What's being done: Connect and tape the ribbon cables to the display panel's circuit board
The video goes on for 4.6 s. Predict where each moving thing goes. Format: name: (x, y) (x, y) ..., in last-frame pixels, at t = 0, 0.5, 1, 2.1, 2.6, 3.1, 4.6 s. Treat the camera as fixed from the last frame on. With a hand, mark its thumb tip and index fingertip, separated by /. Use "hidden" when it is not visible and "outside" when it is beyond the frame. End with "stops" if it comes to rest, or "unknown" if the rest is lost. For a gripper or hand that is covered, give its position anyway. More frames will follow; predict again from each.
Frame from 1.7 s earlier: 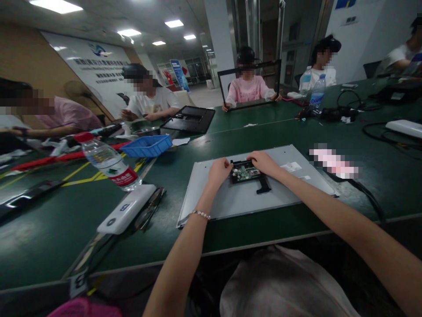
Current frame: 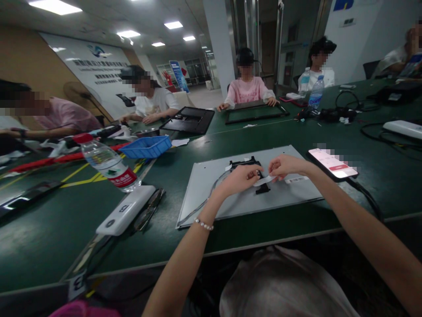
white flat ribbon cable: (263, 180) (270, 181) (268, 180) (284, 166) (279, 169) hidden (269, 162)
gray wire cable bundle: (212, 189) (212, 189) (212, 189) (217, 185) (182, 222) (218, 183) (216, 186)
left hand: (259, 177)/(266, 173) (257, 184)/(268, 183) (254, 184)/(263, 183) (224, 163)/(224, 166) (228, 165)/(227, 168) (221, 166)/(221, 169) (222, 168)/(222, 166)
right hand: (271, 177)/(270, 175) (273, 178)/(270, 177) (275, 180)/(270, 180) (295, 160)/(294, 162) (253, 158)/(250, 155) (248, 154)/(247, 156) (276, 162)/(275, 160)

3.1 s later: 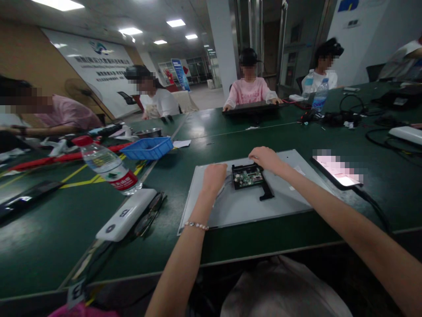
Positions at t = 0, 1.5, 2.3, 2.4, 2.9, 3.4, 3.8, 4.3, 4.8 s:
gray wire cable bundle: (221, 188) (220, 190) (221, 193) (185, 228) (191, 222) (197, 217) stops
left hand: (224, 170)/(225, 173) (226, 172)/(225, 170) (227, 170)/(226, 173) (229, 170)/(228, 173) (240, 172)/(235, 176) (250, 180)/(238, 172) stops
right hand: (253, 159)/(251, 160) (281, 168)/(279, 165) (269, 163)/(268, 165) (269, 163)/(268, 165) (270, 163)/(269, 164) (267, 161)/(265, 162) (255, 161)/(252, 162) stops

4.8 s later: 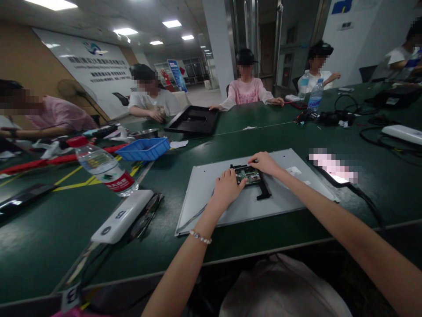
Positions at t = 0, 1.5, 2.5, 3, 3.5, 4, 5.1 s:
white flat ribbon cable: hidden (268, 178) (268, 187) (271, 185) (261, 186) (264, 180) (275, 177)
gray wire cable bundle: (195, 216) (195, 216) (195, 216) (195, 216) (195, 216) (213, 200) (181, 229)
left hand: (245, 179)/(235, 170) (239, 166)/(241, 156) (269, 196)/(269, 190) (268, 196)/(270, 189) (235, 166)/(236, 164) (227, 167)/(227, 171) (250, 187)/(246, 168)
right hand: (251, 164)/(248, 165) (275, 178)/(272, 177) (254, 164)/(249, 161) (255, 158)/(251, 159) (268, 161)/(264, 161) (273, 175)/(270, 176) (264, 161)/(262, 162)

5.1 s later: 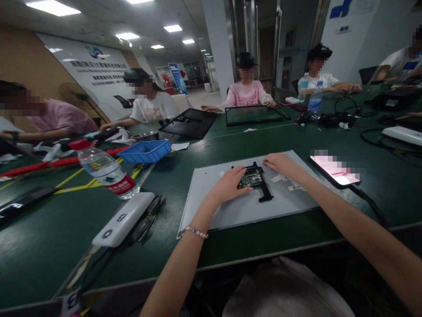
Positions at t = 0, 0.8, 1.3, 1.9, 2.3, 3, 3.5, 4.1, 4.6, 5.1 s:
gray wire cable bundle: (184, 231) (184, 231) (184, 231) (215, 195) (215, 195) (183, 232) (198, 217) stops
left hand: (252, 189)/(248, 170) (251, 190)/(248, 172) (251, 190)/(248, 172) (223, 175)/(228, 172) (223, 177)/(222, 179) (234, 173)/(231, 175) (249, 181)/(237, 178) (248, 181)/(235, 173) (248, 181)/(235, 172) (248, 180)/(234, 169)
right hand: (266, 163)/(264, 164) (250, 166)/(249, 168) (251, 164)/(251, 167) (251, 166)/(248, 167) (253, 163)/(250, 164) (254, 162)/(251, 164) (253, 163)/(248, 163) (253, 166)/(249, 167) (271, 166)/(269, 163) (284, 171)/(282, 171)

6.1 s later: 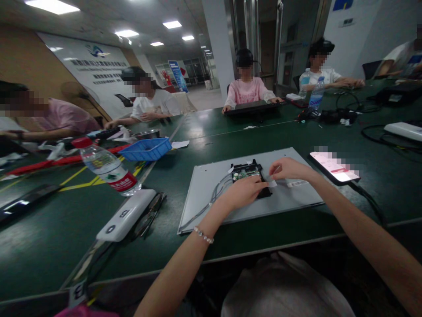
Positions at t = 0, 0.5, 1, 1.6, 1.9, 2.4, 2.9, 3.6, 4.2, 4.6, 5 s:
white flat ribbon cable: (271, 183) (271, 184) (271, 166) (263, 165) hidden hidden hidden hidden hidden hidden hidden
gray wire cable bundle: (214, 193) (214, 193) (214, 193) (183, 229) (183, 231) (217, 190) (218, 189) (222, 181) (221, 182) (217, 188) (217, 187)
left hand: (260, 190)/(270, 187) (259, 189)/(269, 187) (231, 166)/(233, 161) (234, 170)/(231, 171) (230, 169)/(230, 171) (213, 171)/(214, 174) (219, 172)/(218, 175) (217, 172)/(216, 175) (214, 169)/(216, 170) (217, 168)/(218, 168) (216, 175)/(220, 171)
right hand: (273, 179)/(271, 178) (273, 180)/(269, 180) (282, 163)/(278, 163) (259, 163)/(255, 160) (252, 162)/(249, 163) (253, 162)/(249, 163) (266, 162)/(264, 164) (263, 160)/(264, 163) (262, 160)/(264, 163) (263, 158)/(263, 160) (267, 159)/(265, 161)

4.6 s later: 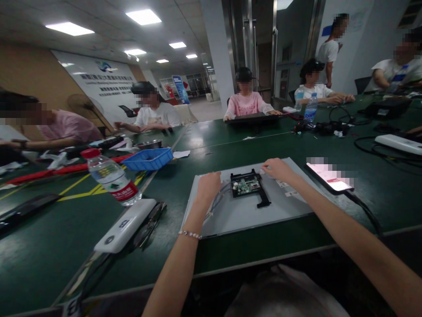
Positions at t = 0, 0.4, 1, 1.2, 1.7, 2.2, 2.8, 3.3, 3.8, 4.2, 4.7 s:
gray wire cable bundle: (218, 197) (218, 197) (218, 196) (219, 201) (184, 238) (185, 237) (189, 232) stops
left hand: (218, 178)/(220, 177) (217, 184)/(221, 181) (219, 179)/(219, 182) (227, 179)/(227, 180) (229, 181)/(231, 180) (240, 183)/(235, 186) (244, 187)/(235, 185) (244, 187)/(235, 183) stops
right hand: (263, 168)/(263, 169) (267, 168)/(265, 170) (265, 170)/(263, 173) (265, 171)/(264, 172) (265, 171)/(264, 173) (262, 172)/(262, 170) (250, 169)/(249, 171) (248, 173)/(248, 176) stops

